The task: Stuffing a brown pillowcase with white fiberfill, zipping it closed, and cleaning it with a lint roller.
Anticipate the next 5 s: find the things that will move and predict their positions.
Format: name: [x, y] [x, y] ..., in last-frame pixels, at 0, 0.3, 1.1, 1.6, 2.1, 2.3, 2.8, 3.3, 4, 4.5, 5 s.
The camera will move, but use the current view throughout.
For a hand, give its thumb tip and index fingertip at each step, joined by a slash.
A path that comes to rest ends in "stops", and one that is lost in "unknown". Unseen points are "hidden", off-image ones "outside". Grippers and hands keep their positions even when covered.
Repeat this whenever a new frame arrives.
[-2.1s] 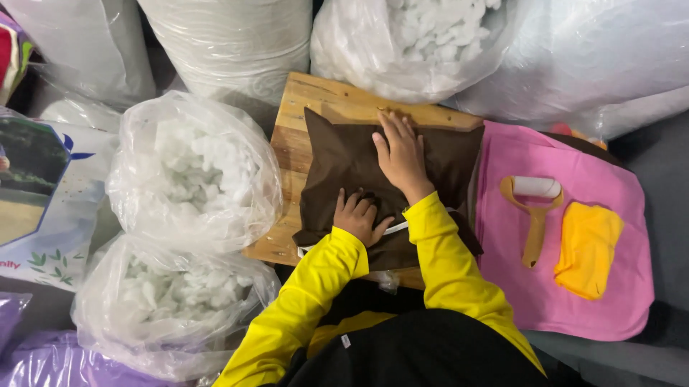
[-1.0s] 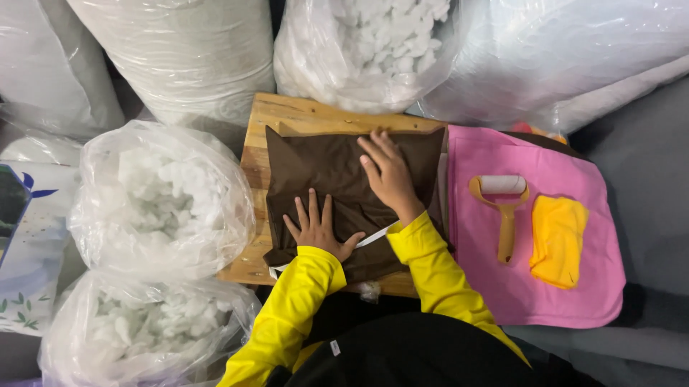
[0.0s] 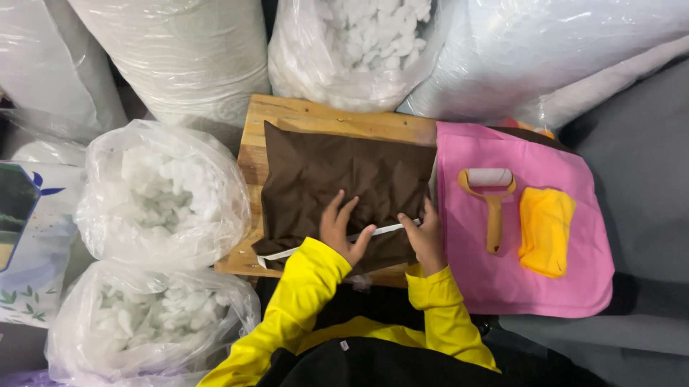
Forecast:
brown pillowcase: [347, 198] [375, 176] [338, 178] [337, 176] [336, 179] [334, 178] [339, 177] [336, 182] [340, 180] [353, 218] [358, 201]
left hand: [372, 226]/[356, 198] [396, 210]/[391, 196] [334, 172]/[306, 131] [300, 165]/[297, 141] [316, 164]/[302, 138] [315, 164]/[300, 139] [321, 166]/[301, 138] [317, 179]/[299, 146] [273, 233]/[271, 231] [244, 207]/[271, 201] [236, 196]/[262, 179]
right hand: [394, 209]/[423, 191] [376, 256]/[363, 225] [372, 139]/[370, 117] [300, 144]/[292, 121] [357, 150]/[362, 124] [414, 118]/[433, 97] [351, 145]/[349, 122] [417, 134]/[427, 112] [428, 224]/[422, 214] [455, 188]/[435, 188] [477, 187]/[456, 182]

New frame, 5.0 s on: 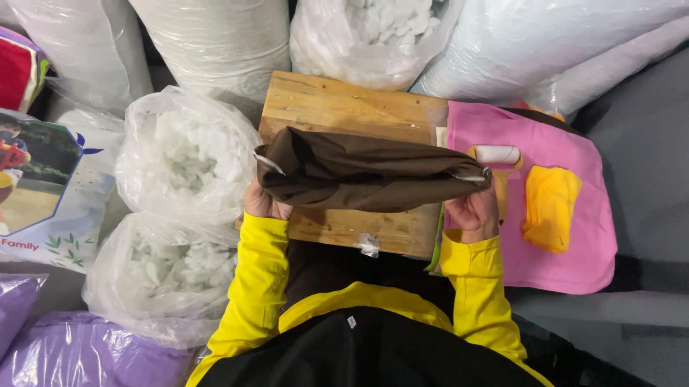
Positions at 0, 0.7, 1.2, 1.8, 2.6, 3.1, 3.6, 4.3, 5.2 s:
brown pillowcase: [369, 171] [361, 187] [370, 193] [364, 181] [364, 180] [366, 181] [359, 189] [351, 173] [354, 164]
left hand: [258, 160]/[281, 146] [261, 196]/[246, 180] [261, 169]/[274, 176] [303, 183]/[271, 144] [271, 159]/[273, 142] [270, 161]/[280, 148] [305, 182]/[300, 153] [363, 210]/[368, 201] [348, 143]/[347, 142]
right hand: [482, 163]/[463, 158] [459, 171]/[454, 173] [463, 161]/[445, 163] [443, 168]/[445, 162] [456, 161]/[426, 165] [446, 156]/[433, 159] [360, 191]/[350, 189] [373, 160]/[364, 144] [379, 177]/[373, 168]

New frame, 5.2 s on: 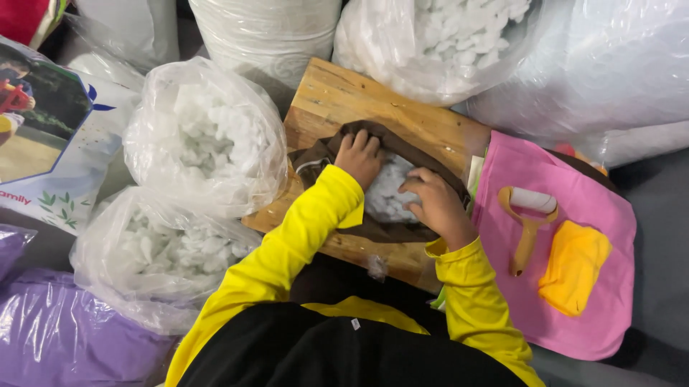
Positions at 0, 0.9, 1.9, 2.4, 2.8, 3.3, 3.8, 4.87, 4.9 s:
clump of white fiberfill: hidden hidden hidden hidden [219, 260] [181, 252] [189, 270] [378, 193] [379, 188]
left hand: [380, 157]/[378, 155] [384, 250]/[380, 209] [253, 254]/[249, 244] [175, 264]/[141, 228] [210, 258]/[201, 243] [159, 268]/[153, 251] [130, 276]/[101, 231] [368, 197]/[374, 165] [362, 196]/[369, 164]
right hand: [407, 204]/[402, 192] [398, 198]/[385, 193] [298, 252]/[296, 249] [198, 258]/[167, 248] [234, 272]/[220, 261] [217, 262]/[203, 257] [224, 274]/[222, 248] [399, 197]/[386, 183] [402, 192]/[387, 180]

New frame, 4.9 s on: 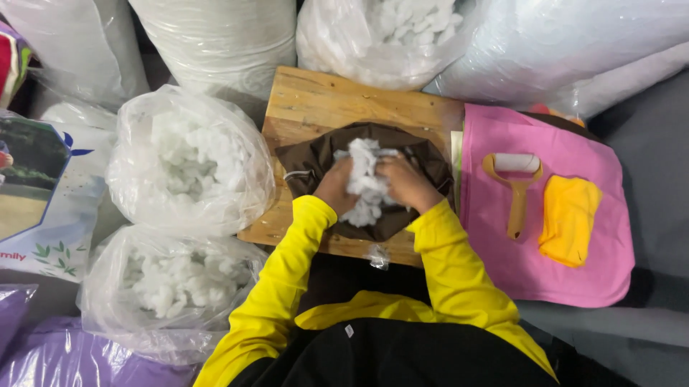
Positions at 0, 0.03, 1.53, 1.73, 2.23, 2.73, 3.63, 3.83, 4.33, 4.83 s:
brown pillowcase: [366, 181] [366, 181] [366, 181] [376, 175] [375, 166] [369, 168] [370, 183] stops
left hand: [357, 186]/[356, 154] [351, 186]/[352, 154] [362, 176]/[370, 163] [349, 177]/[354, 144] [363, 161]/[358, 145] [306, 175]/[278, 163] [347, 185]/[342, 173] [359, 190]/[363, 170] [368, 187]/[368, 160] [375, 209]/[368, 182]
right hand: [387, 181]/[372, 170] [389, 176]/[373, 167] [381, 181]/[373, 172] [403, 167]/[405, 155] [417, 149]/[417, 147] [432, 186]/[448, 168] [407, 195]/[414, 171] [427, 175]/[439, 166] [403, 168]/[396, 157] [397, 174]/[403, 170]

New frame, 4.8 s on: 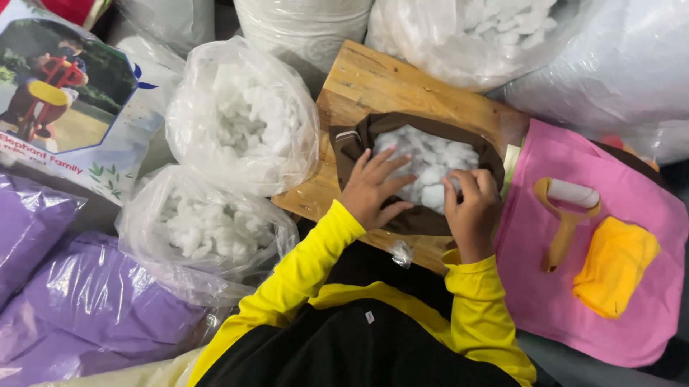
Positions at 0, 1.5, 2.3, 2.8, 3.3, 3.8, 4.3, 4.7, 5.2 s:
clump of white fiberfill: hidden [261, 158] [404, 164] [424, 170] [427, 180] [425, 181] hidden hidden hidden
left hand: [414, 207]/[415, 179] [236, 163]/[220, 126] [384, 152]/[383, 146] [420, 173]/[418, 151] [421, 197]/[446, 149] [408, 188]/[425, 158] [386, 164]/[384, 145] [342, 159]/[326, 153] [356, 154]/[355, 154]
right hand: [445, 177]/[452, 175] [266, 167]/[269, 163] [433, 180]/[456, 167] [421, 197]/[422, 176] [434, 185]/[430, 182] [425, 214]/[426, 200] [440, 174]/[439, 160] [504, 194]/[512, 186] [491, 179]/[463, 192]

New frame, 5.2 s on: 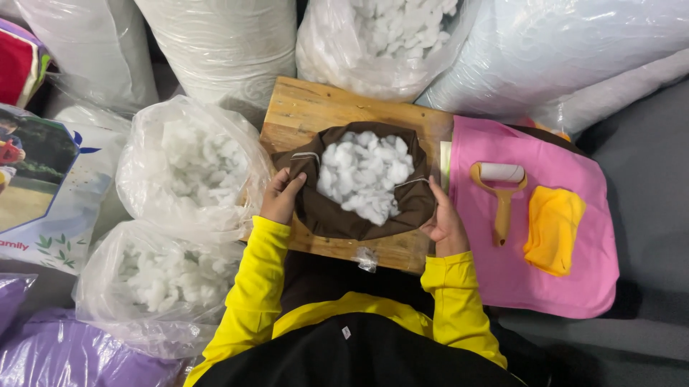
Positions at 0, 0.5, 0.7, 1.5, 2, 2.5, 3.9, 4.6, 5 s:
brown pillowcase: [361, 181] [373, 184] [374, 182] [370, 176] [368, 182] [364, 180] [369, 184] stops
clump of white fiberfill: hidden hidden hidden hidden hidden hidden hidden [208, 271] [188, 278]
left hand: [304, 173]/[303, 173] [271, 163]/[259, 136] [292, 166]/[290, 151] [335, 165]/[338, 158] [345, 187]/[347, 169] [378, 199]/[370, 168] [270, 249]/[268, 241] [214, 286]/[203, 265] [194, 271]/[192, 268]
right hand: [427, 172]/[408, 189] [490, 173]/[488, 162] [460, 172]/[457, 164] [399, 178]/[395, 147] [398, 177]/[397, 160] [384, 170]/[378, 155] [296, 243]/[295, 239] [221, 294]/[200, 256] [208, 297]/[183, 255]

